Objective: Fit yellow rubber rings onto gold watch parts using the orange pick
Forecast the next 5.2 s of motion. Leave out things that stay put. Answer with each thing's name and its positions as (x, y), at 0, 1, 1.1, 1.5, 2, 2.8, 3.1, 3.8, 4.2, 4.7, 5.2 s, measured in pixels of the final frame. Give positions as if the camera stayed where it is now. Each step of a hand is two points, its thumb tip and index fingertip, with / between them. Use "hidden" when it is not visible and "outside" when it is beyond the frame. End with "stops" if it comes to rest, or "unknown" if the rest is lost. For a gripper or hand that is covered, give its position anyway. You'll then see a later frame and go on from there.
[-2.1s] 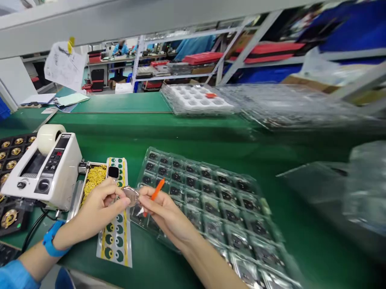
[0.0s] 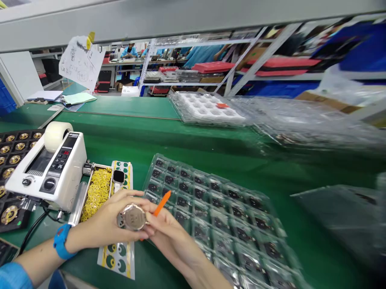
orange plastic pick: (159, 208) (153, 196) (153, 195) (151, 192) (182, 185) (165, 216) (139, 226) (144, 234) (171, 226) (179, 231) (143, 221)
rose-gold watch case: (133, 218) (150, 149) stops
rose-gold watch case: hidden outside outside (21, 216) (113, 207) (121, 188) (118, 188) (123, 195) (122, 200) (119, 207) (124, 211)
left hand: (145, 233)/(148, 202) outside outside unknown

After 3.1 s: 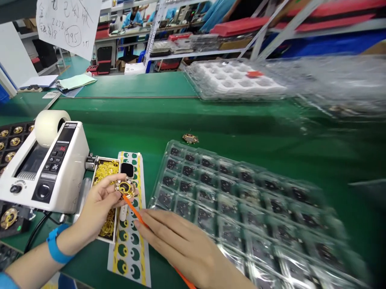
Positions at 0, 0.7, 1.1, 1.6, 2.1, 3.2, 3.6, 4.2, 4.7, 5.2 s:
orange plastic pick: (156, 237) (161, 246) (203, 245) (216, 253) (159, 229) (134, 245) (288, 181) (337, 245) (177, 207) (185, 217)
rose-gold watch case: (125, 189) (132, 198) (131, 202) (129, 211) (134, 215) (109, 177) (112, 184) (120, 187) (134, 197) (137, 197)
small dark watch module: hidden hidden hidden hidden hidden hidden hidden hidden (147, 197) (145, 206)
left hand: (128, 192)/(128, 177) (139, 203)/(138, 186) (141, 211)/(138, 192) (140, 214)/(137, 207) (137, 223)/(147, 199) (117, 184)/(112, 166) (121, 187)/(114, 171) (127, 191)/(125, 176) (138, 207)/(142, 183) (140, 208)/(143, 209)
right hand: (158, 238)/(136, 227) (152, 227)/(135, 218) (177, 216)/(164, 210) (186, 223)/(161, 217) (149, 210)/(142, 212) (128, 225)/(121, 234) (274, 178)/(258, 179) (300, 232)/(302, 244) (147, 198)/(143, 211) (152, 203)/(150, 214)

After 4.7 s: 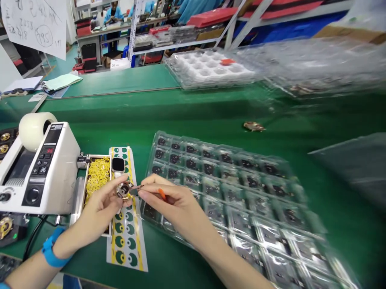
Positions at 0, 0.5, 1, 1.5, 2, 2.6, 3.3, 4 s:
orange plastic pick: (162, 194) (170, 202) (173, 194) (167, 198) (154, 206) (152, 222) stops
rose-gold watch case: (124, 190) (127, 190) (134, 194) (135, 195) (130, 193) (128, 201) stops
small dark watch module: (135, 189) (134, 198) (138, 196) (135, 197) hidden hidden hidden hidden
left hand: (128, 199)/(131, 176) (131, 200)/(134, 200) (132, 205)/(135, 182) (138, 209)/(139, 186) (138, 200)/(132, 192) (124, 203)/(129, 205) (137, 208)/(135, 195) (132, 207)/(133, 198)
right hand: (135, 189)/(133, 202) (140, 193)/(140, 204) (142, 191)/(142, 202) (141, 192)/(141, 201) (140, 196)/(139, 202) (139, 201)/(138, 204) (138, 201)/(134, 201) (138, 199)/(134, 203)

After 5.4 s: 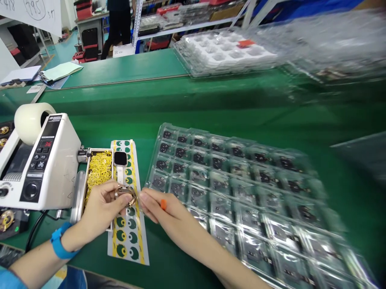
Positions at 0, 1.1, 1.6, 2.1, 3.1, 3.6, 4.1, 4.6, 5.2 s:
orange plastic pick: (163, 205) hidden hidden hidden (158, 198) (156, 197) (158, 198) (153, 206) (153, 205)
rose-gold watch case: (125, 196) hidden hidden hidden (134, 203) (132, 202) (134, 207) (127, 220) (131, 204)
left hand: (135, 195)/(128, 204) (77, 231)/(87, 223) (10, 222)/(27, 226) (3, 222)/(7, 243) (131, 201)/(119, 216) (129, 200)/(118, 213) (128, 201)/(135, 201) (150, 238)/(151, 218) (139, 223)/(133, 182)

